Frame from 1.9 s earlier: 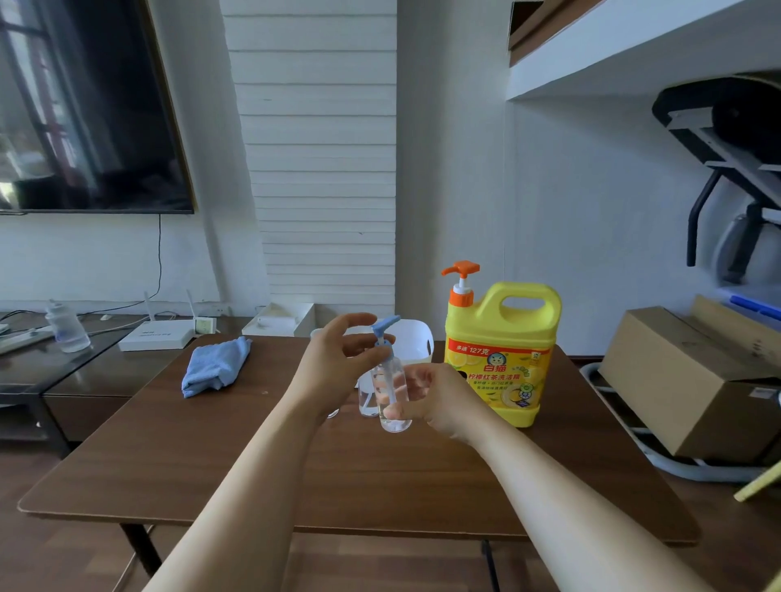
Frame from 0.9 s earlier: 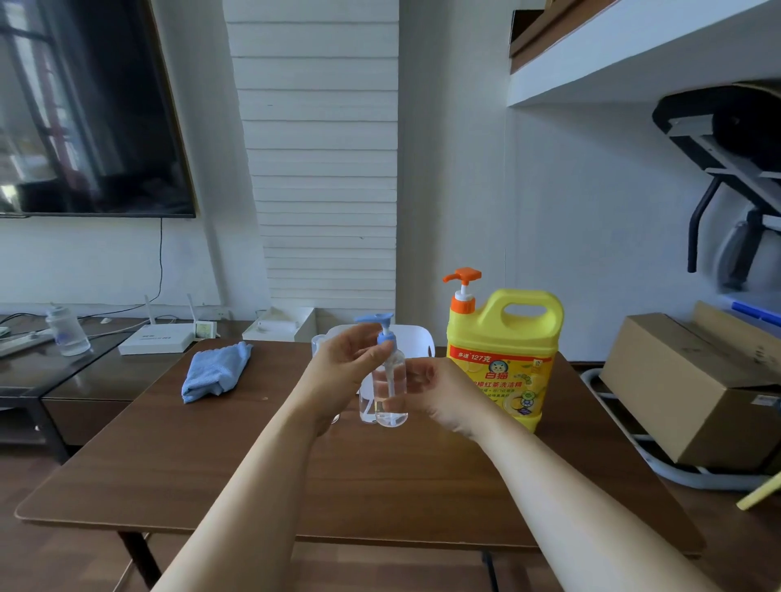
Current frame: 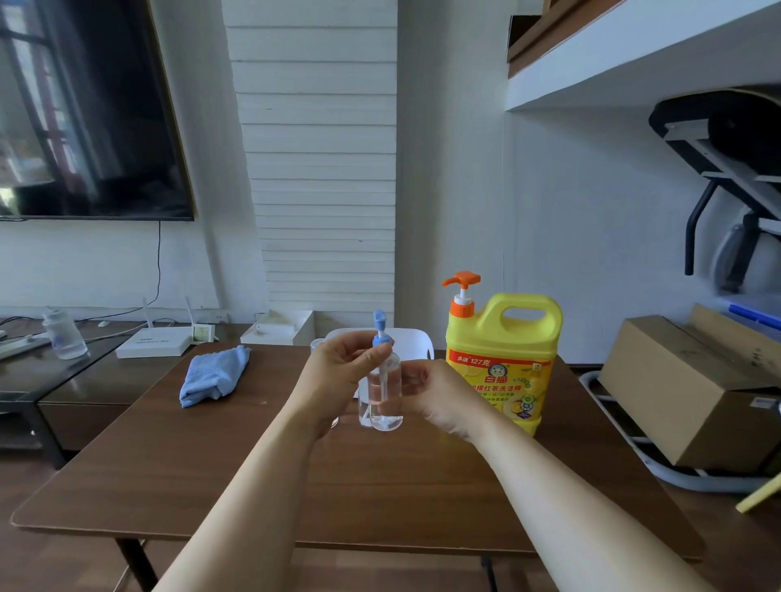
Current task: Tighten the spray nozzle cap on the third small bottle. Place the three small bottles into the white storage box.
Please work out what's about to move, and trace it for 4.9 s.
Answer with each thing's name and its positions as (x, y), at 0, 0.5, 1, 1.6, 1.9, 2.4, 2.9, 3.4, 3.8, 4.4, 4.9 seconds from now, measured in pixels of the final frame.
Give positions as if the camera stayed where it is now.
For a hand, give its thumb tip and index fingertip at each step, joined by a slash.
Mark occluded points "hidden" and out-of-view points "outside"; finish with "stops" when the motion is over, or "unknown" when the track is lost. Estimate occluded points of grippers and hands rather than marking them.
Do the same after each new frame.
small clear bottle with blue pump: (384, 381) (388, 401) (387, 402) (397, 406) (398, 401) (405, 400) stops
yellow detergent jug with orange pump: (500, 364) (500, 364) (500, 364) (500, 364) (500, 364) (500, 364) (500, 364) (495, 346) (494, 326) stops
left hand: (388, 345)/(393, 342) (394, 368)/(399, 367) (392, 368)/(395, 368) (387, 392)/(394, 378) (380, 402)/(378, 385) (395, 407)/(392, 395) (448, 416)/(450, 417) (452, 401)/(461, 372) (458, 378)/(458, 345) (467, 360)/(480, 334) (377, 369)/(361, 338)
right hand: (374, 405)/(369, 383) (381, 431)/(378, 406) (381, 430)/(379, 408) (387, 426)/(384, 412) (386, 425)/(390, 405) (407, 421)/(416, 398) (504, 405)/(531, 419) (504, 377)/(522, 378) (503, 353)/(519, 355) (482, 376)/(483, 378) (406, 420)/(412, 389)

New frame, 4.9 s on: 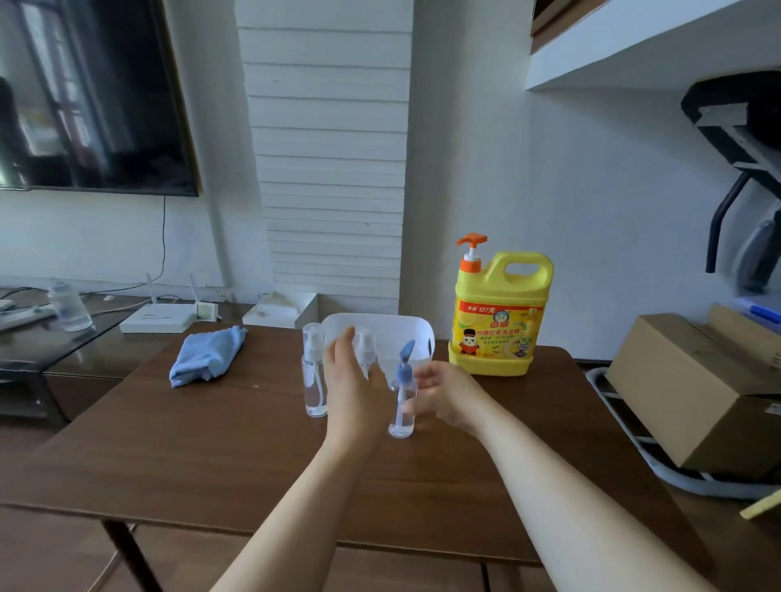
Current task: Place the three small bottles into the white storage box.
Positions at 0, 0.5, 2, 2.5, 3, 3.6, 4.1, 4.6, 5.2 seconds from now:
small clear bottle with blue pump: (403, 398) (404, 397) (412, 322) stops
clear spray bottle with white nozzle: (367, 364) (365, 365) (382, 317) (382, 317) (385, 318) (389, 318) (392, 311) stops
left hand: (370, 359)/(355, 325) (373, 383)/(352, 364) (386, 323)/(374, 317) (388, 324)/(373, 315) (387, 327)/(377, 314) (388, 329)/(374, 316) (378, 295)/(372, 278) (295, 292)/(294, 268) (306, 381)/(314, 370)
right hand: (399, 414)/(409, 380) (396, 414)/(398, 397) (404, 327)/(413, 311) (406, 329)/(418, 317) (407, 329)/(416, 315) (405, 330)/(417, 317) (423, 312)/(421, 313) (396, 341)/(391, 343) (318, 379)/(320, 369)

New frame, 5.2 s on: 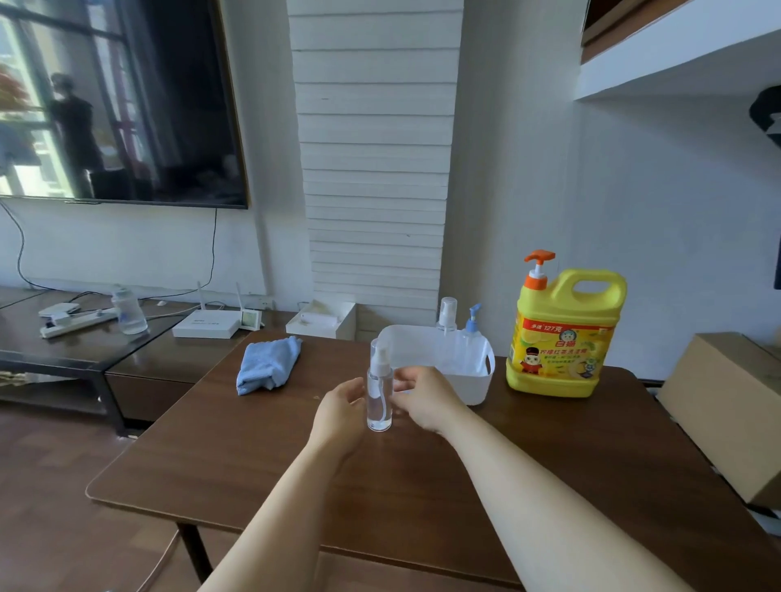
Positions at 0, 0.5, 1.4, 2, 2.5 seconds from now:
taller clear spray bottle with white nozzle: (379, 388) (379, 371) (410, 327) (411, 337) (412, 336)
left hand: (375, 396)/(383, 385) (368, 375)/(382, 366) (396, 337)/(413, 320) (394, 344)/(417, 333) (396, 344)/(418, 336)
right hand: (385, 394)/(384, 384) (379, 372)/(387, 367) (413, 318)/(416, 331) (421, 337)/(419, 343) (421, 341)/(420, 346)

